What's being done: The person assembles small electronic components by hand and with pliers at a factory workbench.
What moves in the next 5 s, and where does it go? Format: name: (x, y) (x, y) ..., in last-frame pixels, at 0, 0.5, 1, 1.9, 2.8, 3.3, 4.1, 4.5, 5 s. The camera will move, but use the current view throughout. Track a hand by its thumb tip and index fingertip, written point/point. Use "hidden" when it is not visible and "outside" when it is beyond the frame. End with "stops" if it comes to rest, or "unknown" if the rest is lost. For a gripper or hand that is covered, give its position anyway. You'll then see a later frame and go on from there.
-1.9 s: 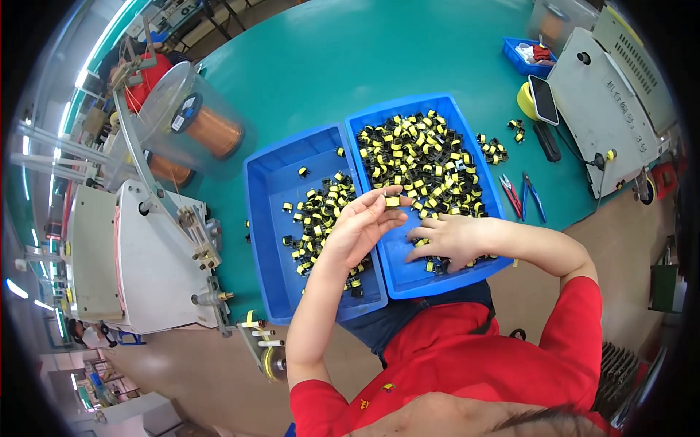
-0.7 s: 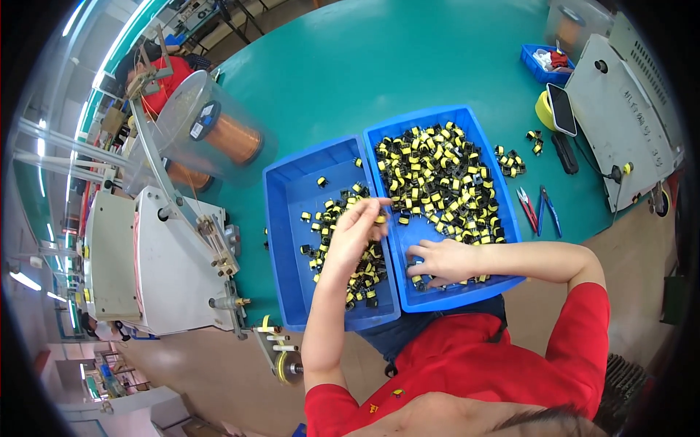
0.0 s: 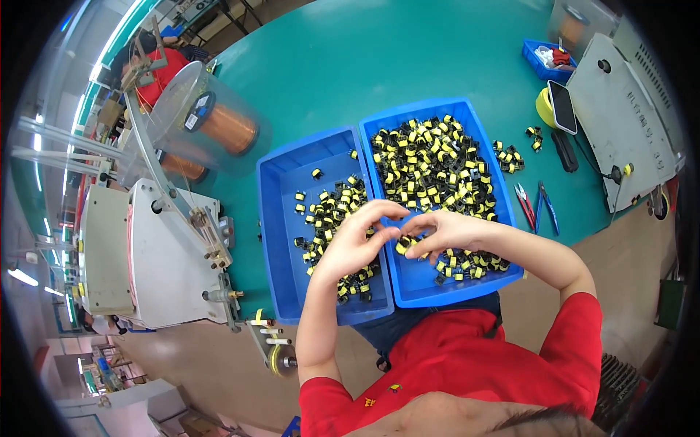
handful of black bobbins with yellow tape: (409, 247) (425, 236) (430, 229) (437, 228) (440, 224) (439, 221) (437, 232) (435, 229) (430, 216)
left hand: (393, 228)/(401, 211) (398, 225)/(399, 200) (389, 211)/(395, 189) (391, 206)/(398, 189) (382, 199)/(400, 193) (398, 211)/(386, 192) (410, 223)/(400, 209) (379, 200)/(380, 182) (404, 213)/(399, 200)
right hand: (409, 255)/(399, 240) (414, 207)/(400, 216) (423, 195)/(407, 216) (424, 203)/(407, 211) (432, 204)/(414, 194) (432, 203)/(413, 201) (421, 202)/(404, 216) (424, 206)/(410, 196) (419, 220)/(401, 197)

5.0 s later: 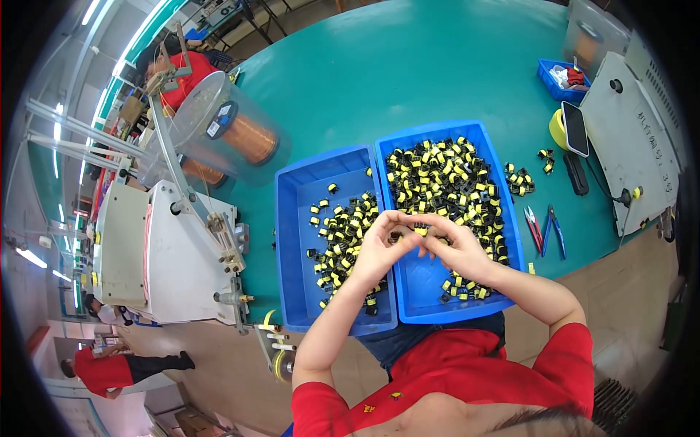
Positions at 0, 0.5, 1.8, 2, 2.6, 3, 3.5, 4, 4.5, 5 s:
handful of black bobbins with yellow tape: (437, 236) (438, 242) (404, 223) (400, 231) (399, 231) (403, 242) (403, 250) (397, 237) stops
left hand: (413, 232)/(409, 219) (393, 218)/(407, 207) (399, 227)/(402, 206) (394, 223)/(401, 205) (413, 235)/(405, 213) (413, 231)/(413, 217) (404, 225)/(416, 225) (416, 238)/(415, 219) stops
right hand: (427, 240)/(411, 216) (436, 232)/(422, 226) (437, 213)/(429, 205) (437, 211)/(425, 216) (437, 216)/(425, 221) (435, 221)/(421, 217) (424, 232)/(421, 219) (425, 240)/(425, 229) (429, 234)/(431, 230) (431, 233)/(434, 231)

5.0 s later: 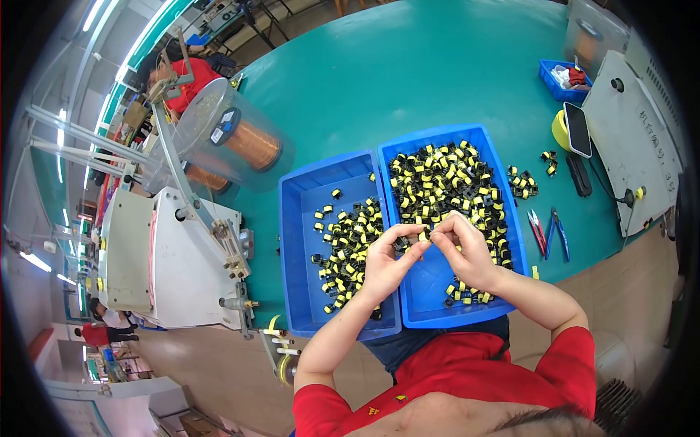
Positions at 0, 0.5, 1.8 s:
left hand: (424, 245)/(420, 229) (422, 243)/(419, 225) (403, 227)/(424, 235)

